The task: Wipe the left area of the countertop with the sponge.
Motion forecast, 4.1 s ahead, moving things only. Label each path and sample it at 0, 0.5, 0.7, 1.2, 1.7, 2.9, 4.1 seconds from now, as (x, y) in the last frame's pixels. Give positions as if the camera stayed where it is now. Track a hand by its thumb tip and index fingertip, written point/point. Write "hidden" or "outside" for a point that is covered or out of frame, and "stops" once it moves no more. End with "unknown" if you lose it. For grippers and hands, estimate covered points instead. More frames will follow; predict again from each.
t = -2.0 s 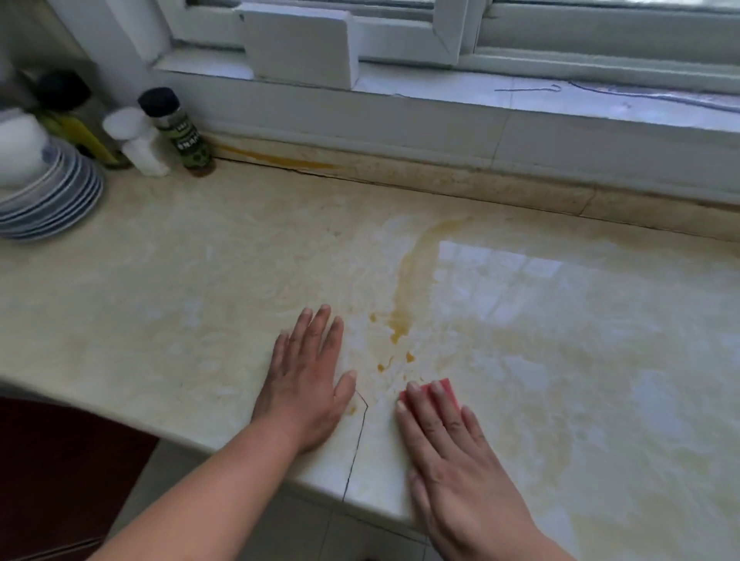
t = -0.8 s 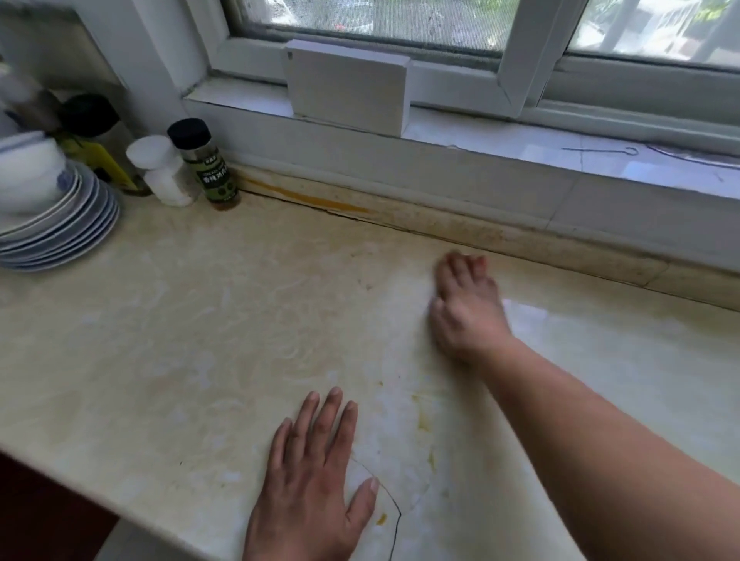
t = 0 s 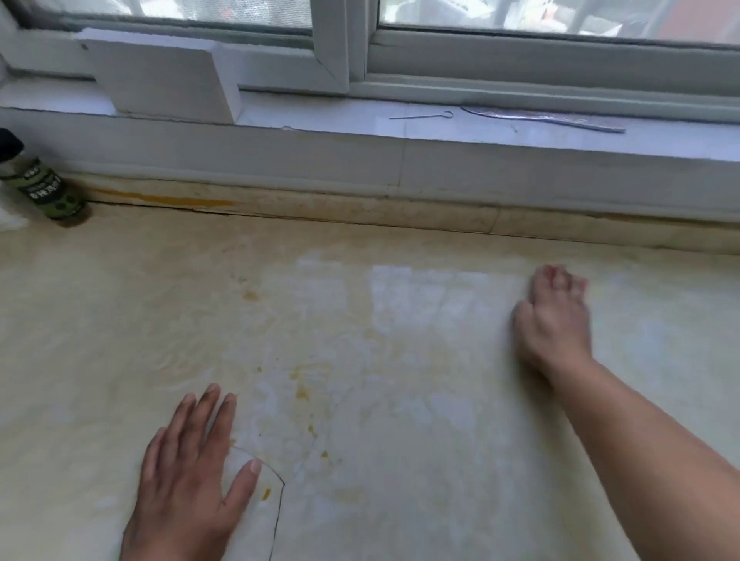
red sponge: (563, 283) (637, 322) (734, 381) (302, 363) (506, 448) (203, 422) (180, 376)
left hand: (255, 458)/(233, 399) (240, 453)/(220, 395) (256, 456)/(232, 395) (237, 467)/(221, 392) (229, 467)/(214, 390) (147, 479)/(132, 407) (166, 487)/(153, 423)
right hand: (524, 304)/(544, 280) (625, 358)/(616, 313) (697, 409)/(704, 375) (282, 419)/(282, 357) (478, 509)/(487, 436) (207, 489)/(174, 431) (196, 428)/(155, 384)

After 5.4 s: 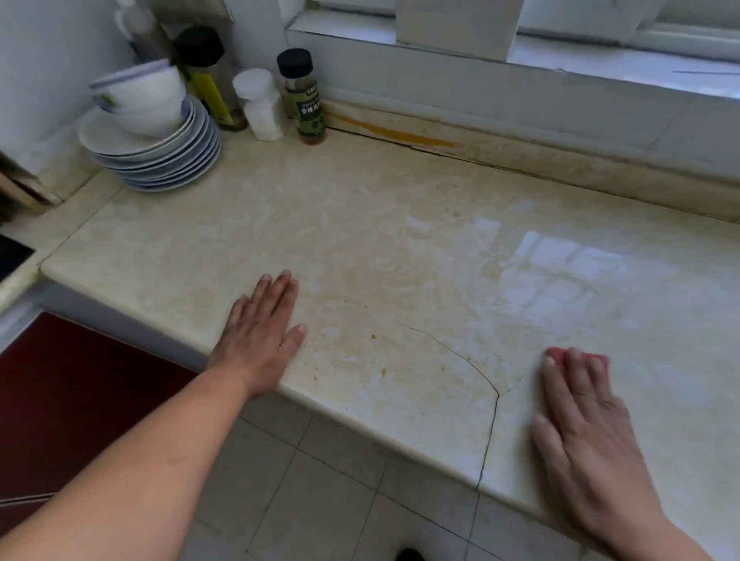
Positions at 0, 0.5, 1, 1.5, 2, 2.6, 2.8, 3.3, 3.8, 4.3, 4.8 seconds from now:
red sponge: (577, 367) (326, 316) (421, 360) (395, 313) (710, 381) (417, 366) (404, 394) (514, 373) (598, 417) (519, 353) (530, 293)
left hand: (300, 321)/(290, 275) (278, 324)/(291, 279) (296, 318)/(285, 274) (300, 322)/(286, 278) (304, 322)/(288, 276) (324, 324)/(309, 278) (325, 324)/(311, 279) (319, 323)/(310, 279) (442, 360)/(428, 304) stops
right hand: (539, 416)/(552, 358) (309, 374)/(304, 317) (417, 427)/(402, 361) (390, 355)/(379, 307) (653, 409)/(670, 368) (412, 428)/(393, 370) (407, 470)/(380, 408) (511, 431)/(493, 373) (572, 484)/(563, 413) (506, 410)/(497, 350) (504, 333)/(512, 284)

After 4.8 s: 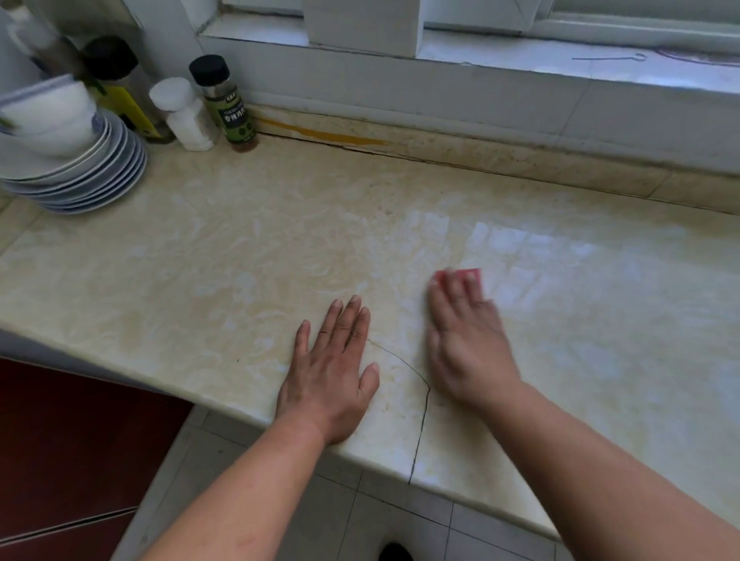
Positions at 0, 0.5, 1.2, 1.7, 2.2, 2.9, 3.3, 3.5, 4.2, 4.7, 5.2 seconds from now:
red sponge: (457, 285) (533, 236) (537, 325) (415, 407) (626, 372) (622, 376) (441, 301) (502, 292) (438, 222) (516, 271) (707, 334)
left hand: (373, 361)/(361, 303) (373, 361)/(360, 302) (368, 359)/(358, 301) (366, 358)/(361, 306) (381, 363)/(359, 302) (379, 363)/(360, 303) (378, 365)/(359, 305) (378, 366)/(358, 307) (383, 363)/(351, 306) (382, 361)/(351, 300) (426, 347)/(380, 291)
right hand: (434, 327)/(441, 278) (500, 266)/(514, 229) (508, 373)/(516, 323) (419, 497)/(395, 415) (590, 421)/(599, 362) (607, 441)/(594, 372) (426, 352)/(424, 295) (496, 340)/(489, 286) (419, 256)/(424, 214) (508, 310)/(502, 264) (681, 372)/(673, 322)

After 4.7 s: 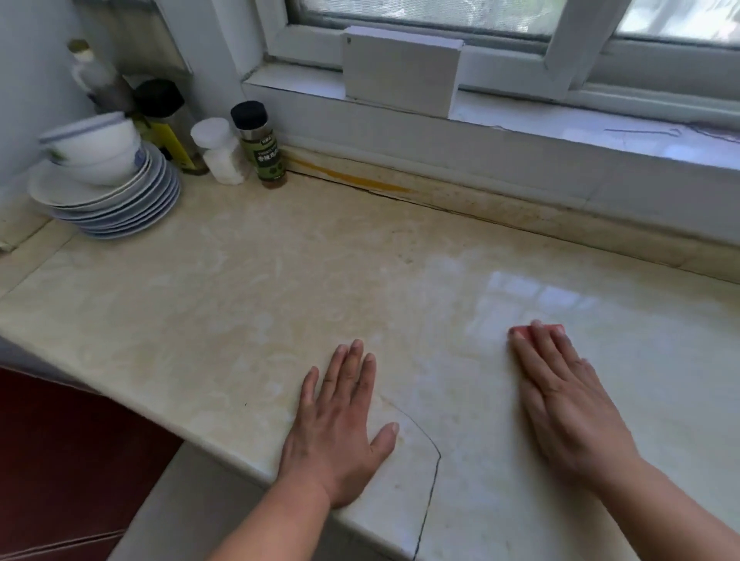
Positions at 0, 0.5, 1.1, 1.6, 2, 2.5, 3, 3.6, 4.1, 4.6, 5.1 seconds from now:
red sponge: (539, 339) outside outside outside (665, 429) (697, 549) (447, 483) (546, 405) (537, 412) (515, 419) (523, 333)
left hand: (392, 420)/(365, 352) (440, 412)/(395, 345) (604, 404)/(554, 337) (540, 390)/(493, 323) (512, 374)/(493, 324) (505, 382)/(493, 329) (485, 372)/(484, 326) (482, 372)/(478, 323) (481, 371)/(480, 323) (482, 374)/(479, 326) (488, 376)/(477, 322)
right hand: (528, 379)/(523, 329) (718, 471)/(708, 410) outside outside (630, 482)/(635, 419) outside/(665, 544) outside/(422, 496) (519, 464)/(529, 398) (506, 476)/(516, 406) (493, 495)/(494, 419) (509, 378)/(508, 322)

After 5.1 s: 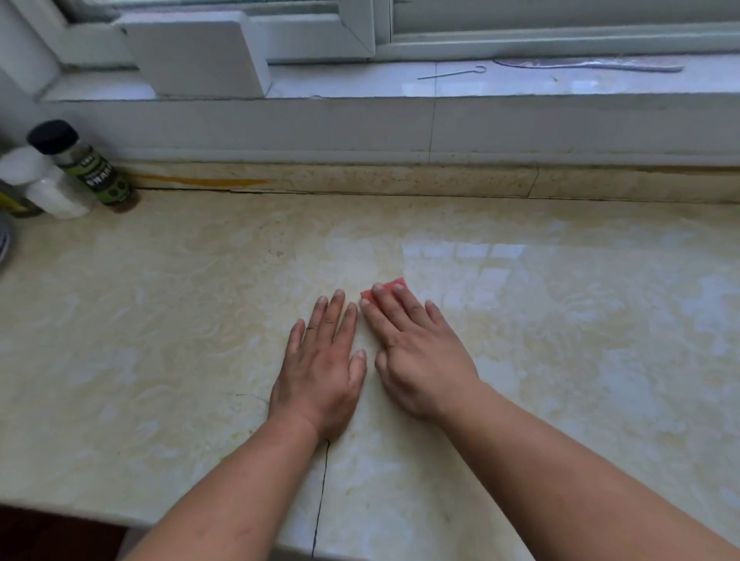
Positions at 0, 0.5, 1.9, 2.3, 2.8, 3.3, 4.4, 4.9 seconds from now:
red sponge: (385, 296) (530, 263) (502, 211) (566, 237) outside (629, 440) (413, 457) (378, 325)
left hand: (360, 348)/(348, 296) (367, 347)/(345, 292) (364, 359)/(343, 308) (362, 354)/(344, 304) (379, 346)/(354, 300) (510, 371)/(482, 317) (301, 387)/(289, 337) (291, 390)/(287, 337)
right hand: (380, 344)/(370, 289) (499, 286)/(518, 247) (503, 249)/(489, 217) (541, 263)/(552, 225) outside/(739, 345) (617, 517)/(599, 435) (419, 527)/(390, 457) (360, 369)/(363, 314)

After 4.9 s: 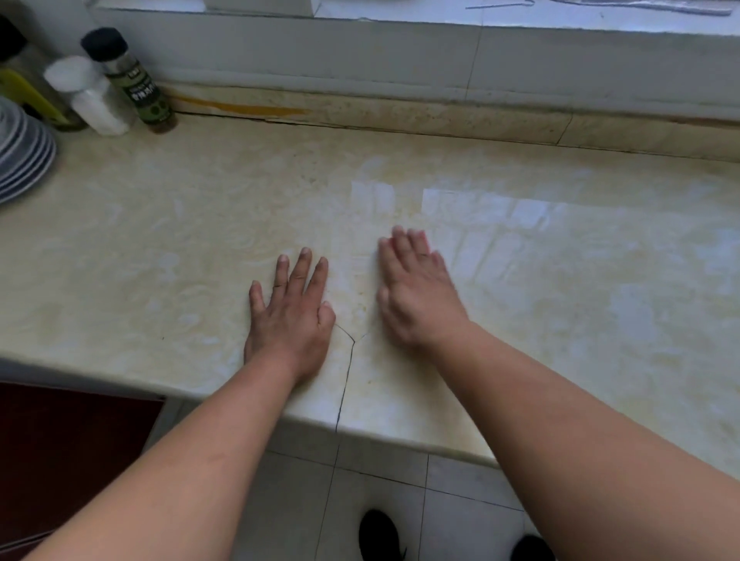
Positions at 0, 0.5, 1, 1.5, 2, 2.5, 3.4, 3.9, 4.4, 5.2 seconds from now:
red sponge: (406, 246) (392, 342) (698, 376) (429, 255) (434, 286) (574, 357) (698, 324) (516, 231) (617, 257) (584, 262)
left hand: (322, 298)/(319, 254) (352, 300)/(316, 256) (411, 295)/(382, 249) (388, 294)/(379, 250) (390, 293)/(379, 251) (419, 297)/(380, 250) stops
right hand: (386, 285)/(392, 237) (386, 399)/(369, 339) (659, 412)/(668, 360) (413, 299)/(410, 249) (422, 334)/(413, 281) (564, 423)/(552, 352) (682, 371)/(671, 318) (494, 266)/(502, 217) (605, 293)/(598, 245) (566, 296)/(562, 250)

